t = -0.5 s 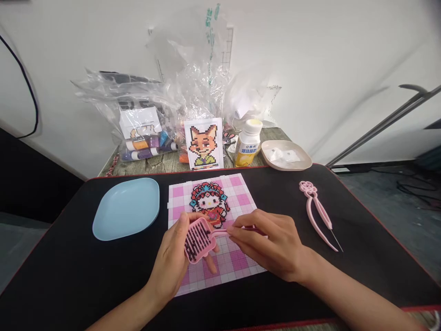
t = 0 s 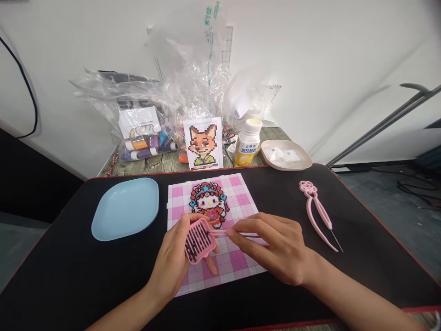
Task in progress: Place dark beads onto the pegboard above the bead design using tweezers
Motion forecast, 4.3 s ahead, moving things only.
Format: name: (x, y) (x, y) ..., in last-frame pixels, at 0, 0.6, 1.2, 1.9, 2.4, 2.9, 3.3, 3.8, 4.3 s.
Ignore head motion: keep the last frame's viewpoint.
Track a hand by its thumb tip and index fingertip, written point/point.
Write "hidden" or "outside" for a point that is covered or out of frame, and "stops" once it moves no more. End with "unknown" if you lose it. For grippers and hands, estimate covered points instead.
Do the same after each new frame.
pink grooved bead tray: (200, 241) (203, 253) (218, 270) (229, 306) (230, 307) (229, 303) (228, 300) (221, 288) (218, 282)
pink curved tweezers: (239, 234) (254, 206) (266, 179) (261, 207) (261, 211) (256, 215) (253, 218) (286, 216) (257, 202)
pink checkered pegboard with bead design: (215, 228) (215, 228) (215, 228) (216, 227) (215, 227) (208, 225) (203, 224) (207, 225) (207, 225)
left hand: (194, 212)/(210, 220) (196, 221)/(216, 234) (210, 237)/(233, 247) (229, 260)/(252, 288) (230, 262)/(252, 293) (230, 259)/(252, 291) (232, 261)/(249, 291) (222, 241)/(241, 271) (222, 242)/(235, 267)
right hand: (244, 239)/(230, 237) (251, 207)/(252, 205) (266, 183)/(260, 180) (261, 245)/(244, 187) (272, 273)/(244, 209) (264, 277)/(241, 213) (258, 287)/(239, 216) (274, 205)/(268, 193) (257, 198)/(246, 196)

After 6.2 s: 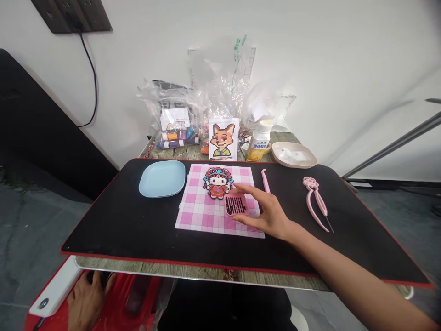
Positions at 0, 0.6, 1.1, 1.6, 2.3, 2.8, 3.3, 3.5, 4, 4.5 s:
pink grooved bead tray: (235, 204) (238, 205) (236, 207) (238, 207) (237, 207) (242, 200) (238, 202) (235, 202) (233, 201) (226, 202)
right hand: (235, 217)/(235, 184) (235, 219)/(235, 183) (235, 220)/(235, 185) (235, 220)/(236, 184) (236, 220)/(237, 183) (239, 213)/(241, 182) (235, 217)/(238, 182) (234, 220)/(235, 182) (233, 215)/(235, 179) (242, 218)/(237, 197)

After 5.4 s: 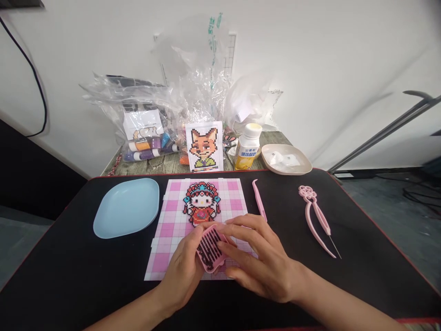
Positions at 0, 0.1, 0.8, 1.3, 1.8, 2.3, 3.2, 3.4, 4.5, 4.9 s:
left hand: (203, 222)/(221, 227) (203, 222)/(223, 227) (208, 224)/(226, 231) (208, 224)/(227, 237) (207, 224)/(227, 230) (206, 224)/(228, 231) (209, 223)/(229, 236) stops
right hand: (231, 274)/(221, 248) (234, 273)/(223, 250) (231, 287)/(219, 249) (224, 300)/(214, 256) (227, 293)/(216, 253) (228, 290)/(219, 254) (231, 279)/(222, 247) (231, 278)/(221, 248) (230, 278)/(223, 252) (229, 277)/(222, 251)

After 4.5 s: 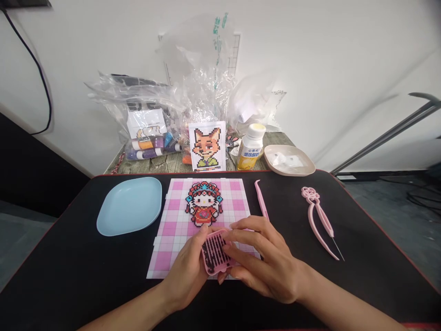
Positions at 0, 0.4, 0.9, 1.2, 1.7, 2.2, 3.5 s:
pink grooved bead tray: (218, 252) (219, 253) (219, 253) (219, 253) (218, 253) (218, 253) (219, 271)
pink curved tweezers: (262, 200) (262, 200) (262, 200) (262, 200) (262, 200) (262, 200) (271, 194)
left hand: (213, 222)/(232, 236) (212, 222)/(233, 236) (213, 222)/(231, 238) (212, 223)/(231, 240) (214, 222)/(231, 239) (213, 221)/(228, 238) (218, 236)/(238, 257)
right hand: (233, 278)/(226, 251) (233, 276)/(225, 251) (233, 276)/(227, 251) (229, 279)/(225, 253) (230, 275)/(225, 251) (222, 286)/(215, 239) (270, 195)/(268, 182)

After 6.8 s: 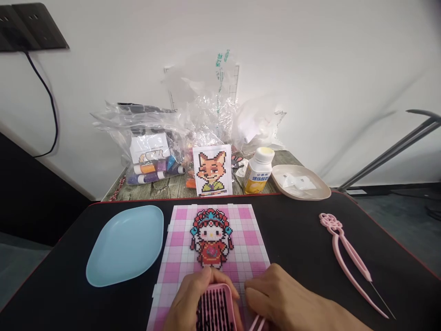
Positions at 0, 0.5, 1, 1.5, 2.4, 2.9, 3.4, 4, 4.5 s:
pink grooved bead tray: hidden (219, 313) (223, 313) (232, 324) hidden hidden (232, 329) stops
pink curved tweezers: (258, 323) (259, 326) (262, 328) outside (279, 330) (273, 236) (275, 228) (286, 224) (282, 220)
right hand: (244, 314)/(261, 326) (263, 330)/(260, 327) outside/(259, 328) outside outside (264, 231)/(269, 240) (264, 227)/(270, 230) (254, 248)/(240, 233) (277, 216)/(278, 215)

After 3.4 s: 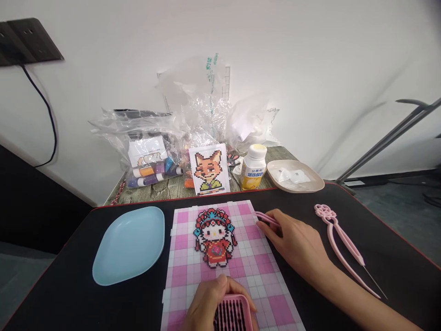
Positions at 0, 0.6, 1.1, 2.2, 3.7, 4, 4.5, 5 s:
pink grooved bead tray: (232, 315) (232, 316) (232, 317) (235, 323) (246, 312) stops
pink curved tweezers: (271, 222) (281, 216) (278, 214) (263, 236) (277, 290) (273, 292) (271, 288) (271, 288)
left hand: (224, 273)/(249, 317) (224, 275)/(249, 317) (228, 282)/(248, 316) outside/(255, 319) (238, 261)/(270, 292) (239, 261)/(276, 294) (240, 260)/(273, 291) (239, 262)/(271, 289)
right hand: (261, 221)/(268, 224) (252, 241)/(237, 227) (274, 209)/(275, 209) (252, 230)/(258, 241) (278, 289)/(267, 279) (271, 291)/(267, 286) (266, 290)/(263, 285) (266, 288)/(264, 284)

